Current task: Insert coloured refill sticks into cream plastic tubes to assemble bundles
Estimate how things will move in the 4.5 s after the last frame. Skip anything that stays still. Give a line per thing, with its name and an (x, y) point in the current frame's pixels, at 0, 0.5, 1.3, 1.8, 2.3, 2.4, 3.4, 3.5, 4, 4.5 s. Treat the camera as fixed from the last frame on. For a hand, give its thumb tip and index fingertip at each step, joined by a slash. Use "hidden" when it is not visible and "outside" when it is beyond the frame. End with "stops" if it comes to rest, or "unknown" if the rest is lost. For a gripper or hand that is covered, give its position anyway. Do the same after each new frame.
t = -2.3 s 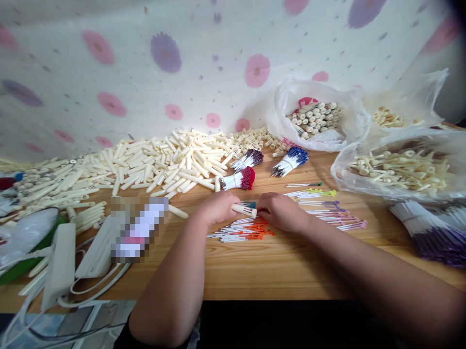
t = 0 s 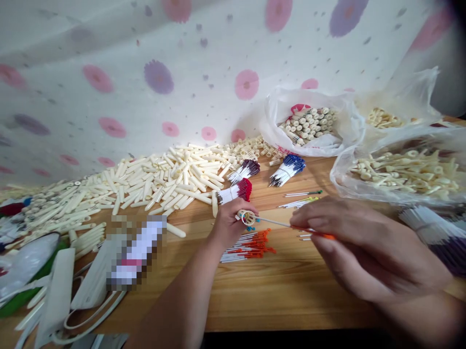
cream slotted plastic pen tube: (246, 217) (252, 221) (254, 213) (254, 209) (257, 201) (264, 205) (266, 222) (257, 215) (249, 209) (251, 222)
orange refill stick: hidden (272, 225) (265, 215) (258, 208) hidden hidden hidden hidden hidden hidden
pink refill stick: hidden hidden hidden hidden hidden hidden (290, 244) (271, 219) (263, 208) (300, 233)
left hand: (256, 214)/(256, 216) (260, 219)/(260, 221) (256, 219)/(260, 205) (257, 213)/(254, 201) (256, 209)/(256, 203) (261, 212)/(261, 208) (285, 238)/(280, 240) (276, 229)/(270, 237) (267, 215)/(264, 222) (264, 213)/(264, 214)

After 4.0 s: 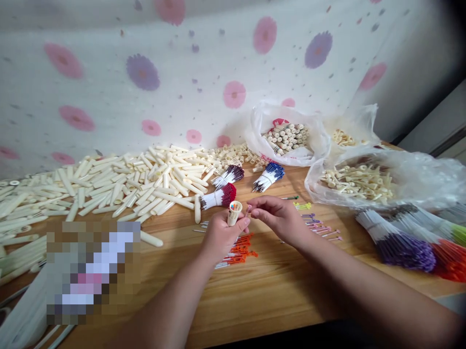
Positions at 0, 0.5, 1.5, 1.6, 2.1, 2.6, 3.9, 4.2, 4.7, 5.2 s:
cream slotted plastic pen tube: (234, 213) (235, 226) (246, 219) (246, 219) (244, 217) (241, 209) (244, 217) (234, 209) (233, 212) (235, 225)
pink refill stick: (248, 212) (284, 233) (258, 221) (258, 221) hidden hidden hidden hidden hidden hidden
purple refill stick: hidden hidden hidden hidden hidden hidden (262, 229) (246, 212) (246, 216) (288, 228)
left hand: (251, 219)/(248, 226) (249, 217)/(249, 218) (249, 223)/(250, 207) (249, 222)/(250, 209) (245, 218)/(244, 207) (243, 216)/(242, 216) (251, 225)/(246, 229) (245, 218)/(243, 223) stops
right hand: (251, 213)/(247, 209) (307, 247)/(307, 251) (265, 222)/(264, 220) (265, 221)/(264, 220) (263, 218)/(256, 221) (318, 211)/(311, 214) (281, 216)/(277, 223) (248, 205)/(248, 204) (251, 213)/(251, 215) (307, 234)/(306, 229)

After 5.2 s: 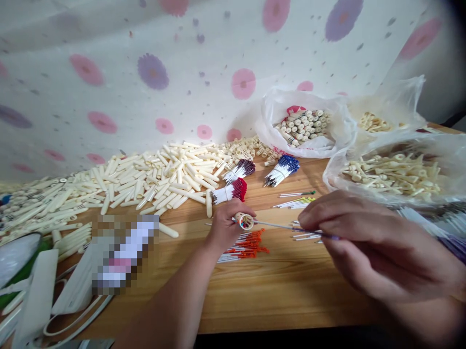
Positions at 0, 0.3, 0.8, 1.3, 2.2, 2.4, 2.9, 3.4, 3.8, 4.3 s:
cream slotted plastic pen tube: (244, 221) (247, 225) (254, 215) (252, 208) (253, 207) (254, 207) (253, 206) (254, 205) (254, 201) (248, 209)
purple refill stick: (297, 229) (273, 231) (266, 218) (258, 208) hidden hidden hidden hidden hidden hidden
left hand: (259, 219)/(256, 219) (259, 220)/(257, 223) (254, 221)/(261, 208) (251, 212)/(253, 200) (251, 211)/(251, 200) (250, 210)/(250, 201) (250, 209)/(249, 201) (252, 208)/(252, 202) (252, 206)/(257, 205) (261, 219)/(254, 223)
right hand: (319, 236)/(317, 232) (293, 244)/(281, 249) (271, 217)/(270, 218) (269, 209)/(267, 213) (269, 205)/(267, 210) (269, 205)/(268, 211) (268, 206)/(265, 208) (266, 204)/(267, 208) (311, 174)/(306, 176) (325, 204)/(320, 207)

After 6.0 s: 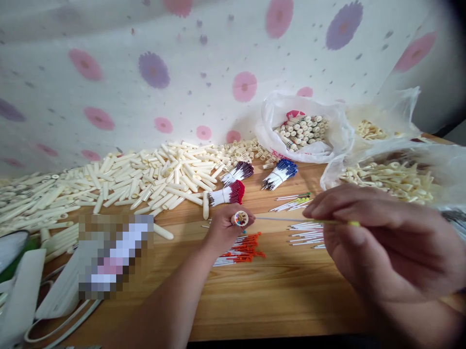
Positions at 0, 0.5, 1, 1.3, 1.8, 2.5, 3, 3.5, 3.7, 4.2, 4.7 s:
cream slotted plastic pen tube: (240, 218) (243, 225) (246, 231) (252, 217) (252, 211) (250, 202) (250, 202) (251, 204) (252, 204) (252, 205) (253, 221)
yellow refill stick: (306, 221) (289, 251) (261, 234) (264, 221) (258, 211) hidden hidden hidden hidden hidden hidden
black refill stick: (293, 197) (293, 197) (293, 197) hidden hidden hidden hidden (293, 195) (295, 194) (292, 196) (265, 225)
left hand: (255, 218)/(252, 222) (256, 223)/(258, 226) (258, 227)/(256, 229) (251, 225)/(256, 210) (249, 214)/(249, 207) (245, 206)/(250, 205) (245, 206)/(249, 205) (245, 207)/(250, 208) (246, 208)/(250, 208) (246, 210)/(251, 209) (264, 230)/(258, 235)
right hand: (323, 235)/(322, 235) (304, 272)/(298, 270) (270, 241)/(257, 240) (273, 222)/(264, 220) (268, 211)/(267, 215) (306, 190)/(300, 192) (306, 192)/(303, 194) (307, 196)/(304, 198) (310, 198)/(306, 199) (306, 196)/(303, 199) (273, 224)/(267, 227)

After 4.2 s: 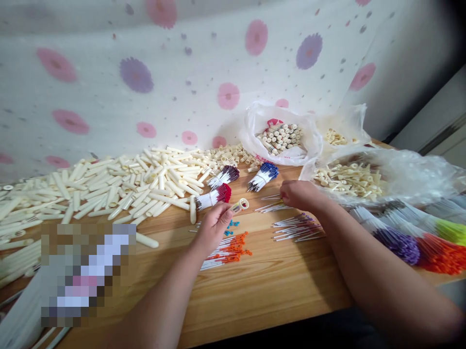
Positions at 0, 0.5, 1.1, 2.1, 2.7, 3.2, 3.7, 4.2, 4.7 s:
cream slotted plastic pen tube: (239, 207) (240, 222) (229, 215) (226, 222) (234, 228) (235, 220) (236, 215) (235, 211) (236, 207)
black refill stick: (275, 197) (251, 223) (241, 214) (277, 226) (258, 226) (244, 221) (240, 215) (238, 211) hidden
left hand: (233, 211)/(237, 211) (250, 230)/(245, 235) (242, 218)/(238, 225) (238, 218)/(237, 221) (243, 223)/(243, 225) (242, 234)/(241, 210) (237, 220)/(236, 211) (237, 217)/(233, 207) (232, 211)/(235, 212)
right hand: (287, 196)/(284, 199) (258, 223)/(253, 226) (251, 213)/(240, 209) (303, 229)/(292, 230) (267, 234)/(260, 236) (256, 223)/(244, 218) (254, 214)/(249, 216) (250, 212)/(248, 215) (283, 188)/(279, 189)

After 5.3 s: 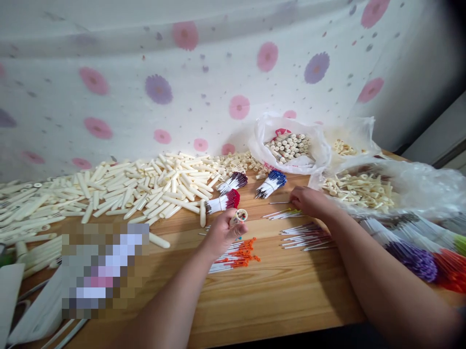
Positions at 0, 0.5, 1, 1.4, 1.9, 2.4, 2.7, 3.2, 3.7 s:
cream slotted plastic pen tube: (239, 217) (240, 219) (231, 218) (232, 223) (236, 228) (242, 230) (244, 220) (248, 220) (245, 215)
green refill stick: (284, 203) (249, 225) (246, 225) (255, 217) (284, 229) (266, 228) (259, 219) (255, 219) hidden
left hand: (249, 226)/(239, 230) (252, 228)/(247, 235) (249, 221)/(247, 228) (248, 219)/(248, 223) (248, 220)/(248, 224) (250, 222)/(249, 225) (252, 224)/(246, 214) (250, 224)/(248, 214) (245, 218)/(240, 210)
right hand: (294, 201)/(293, 204) (259, 220)/(253, 222) (257, 218)/(252, 217) (264, 213)/(263, 215) (294, 250)/(287, 246) (270, 239)/(258, 240) (268, 227)/(256, 219) (266, 222)/(262, 220) (264, 220)/(254, 221)

